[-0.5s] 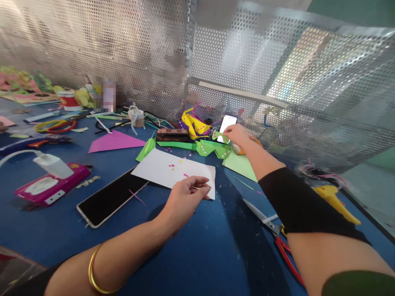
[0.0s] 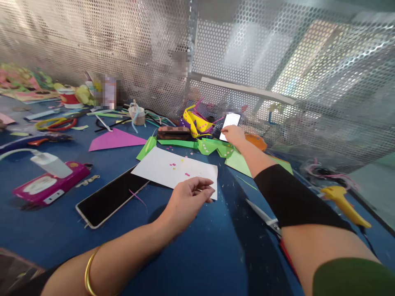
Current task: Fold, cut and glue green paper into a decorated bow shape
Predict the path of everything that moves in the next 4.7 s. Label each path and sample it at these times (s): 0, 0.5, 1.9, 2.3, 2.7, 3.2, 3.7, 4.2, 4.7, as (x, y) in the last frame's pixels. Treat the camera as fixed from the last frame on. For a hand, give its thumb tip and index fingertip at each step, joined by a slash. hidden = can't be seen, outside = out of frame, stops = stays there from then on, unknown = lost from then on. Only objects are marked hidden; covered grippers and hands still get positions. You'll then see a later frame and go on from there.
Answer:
light green paper sheet: (243, 163) (243, 163) (243, 163) (243, 163) (254, 162) (255, 160) (256, 148) (272, 138) (267, 139)
left hand: (215, 188)/(214, 184) (214, 183)/(211, 194) (260, 216)/(264, 221) (260, 218)/(264, 223) (259, 220)/(263, 225) (258, 220)/(264, 227) (258, 219)/(262, 225) (258, 217)/(261, 223) (263, 202)/(263, 194)
right hand: (224, 133)/(222, 133) (247, 153)/(247, 161) (283, 222)/(287, 230) (270, 183)/(270, 174) (268, 183)/(270, 185) (272, 180)/(271, 183) (291, 163)/(288, 165) (306, 156)/(302, 159) (305, 157)/(301, 160)

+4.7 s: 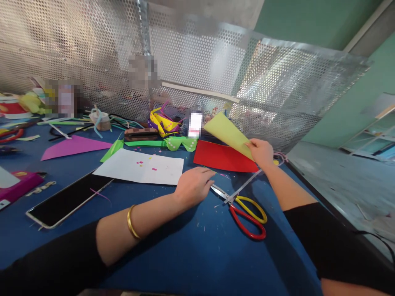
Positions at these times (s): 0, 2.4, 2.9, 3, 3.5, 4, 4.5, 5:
light green paper sheet: (228, 134) (292, 89) (292, 93) (294, 92) (299, 94) (297, 81) (206, 183) (189, 159)
red paper sheet: (223, 157) (229, 160) (231, 158) (228, 156) (232, 156) (241, 165) stops
left hand: (214, 181)/(216, 175) (228, 169)/(227, 164) (232, 168)/(232, 163) (232, 163)/(231, 159) (229, 160)/(227, 156) (220, 163)/(219, 159) (174, 155)/(186, 162) (168, 156)/(174, 152)
right hand: (247, 143)/(246, 147) (299, 134)/(305, 149) (297, 132)/(298, 145) (298, 132)/(299, 145) (300, 135)/(304, 145) (301, 136)/(289, 142) (232, 191)/(221, 183) (281, 177)/(286, 175)

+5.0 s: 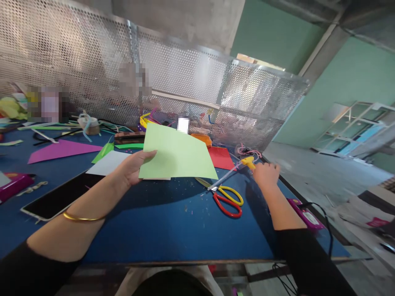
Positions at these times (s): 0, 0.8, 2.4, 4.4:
light green paper sheet: (176, 154) (170, 149) (141, 123) (166, 218)
left hand: (158, 154)/(164, 151) (152, 148)/(157, 146) (122, 130)/(126, 125) (140, 183)/(137, 187)
right hand: (254, 169)/(258, 167) (227, 172)/(224, 172) (233, 159)/(234, 157) (215, 245)/(201, 234)

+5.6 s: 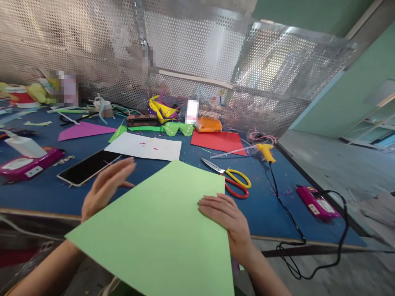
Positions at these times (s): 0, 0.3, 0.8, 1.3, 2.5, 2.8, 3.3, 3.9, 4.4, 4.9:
light green paper sheet: (170, 226) (189, 210) (196, 188) (192, 182) (188, 181) stops
left hand: (137, 196)/(142, 171) (152, 220)/(170, 211) (165, 188)/(156, 205) (179, 178)/(179, 164) (188, 205)/(187, 181) stops
right hand: (215, 218)/(199, 210) (221, 232)/(212, 214) (220, 192)/(219, 187) (211, 174)/(217, 161) (185, 200)/(187, 176) stops

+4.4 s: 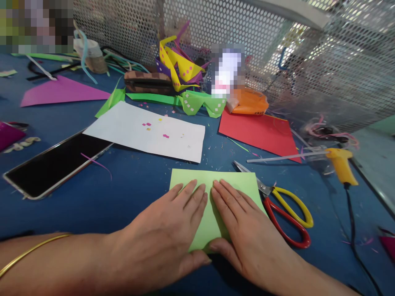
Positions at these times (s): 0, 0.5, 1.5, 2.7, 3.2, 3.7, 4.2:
light green paper sheet: (210, 204) (212, 204) (221, 206) (222, 208) (221, 209) (222, 213) (218, 207)
left hand: (213, 254)/(209, 199) (215, 256)/(212, 198) (206, 237)/(211, 200) (203, 245)/(211, 198) (194, 258)/(207, 197) (192, 294)/(210, 200) outside/(223, 221)
right hand: (207, 241)/(210, 193) (207, 237)/(210, 192) (209, 292)/(211, 229) outside/(218, 238) outside/(205, 245) outside/(203, 246) outside/(234, 243)

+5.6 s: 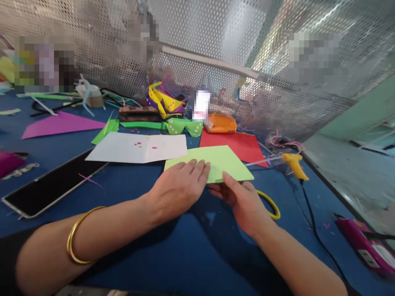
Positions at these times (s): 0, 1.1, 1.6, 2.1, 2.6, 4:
light green paper sheet: (210, 164) (237, 145) (245, 154) (221, 136) (220, 133) (228, 162)
left hand: (200, 180)/(209, 168) (210, 166)/(205, 173) (218, 182)/(212, 189) (209, 166)/(203, 169) (200, 152)/(199, 167) (198, 152)/(198, 154)
right hand: (225, 171)/(212, 169) (239, 167)/(232, 169) (217, 182)/(219, 184) (252, 162)/(251, 165) (259, 158)/(255, 160) (260, 155)/(259, 152)

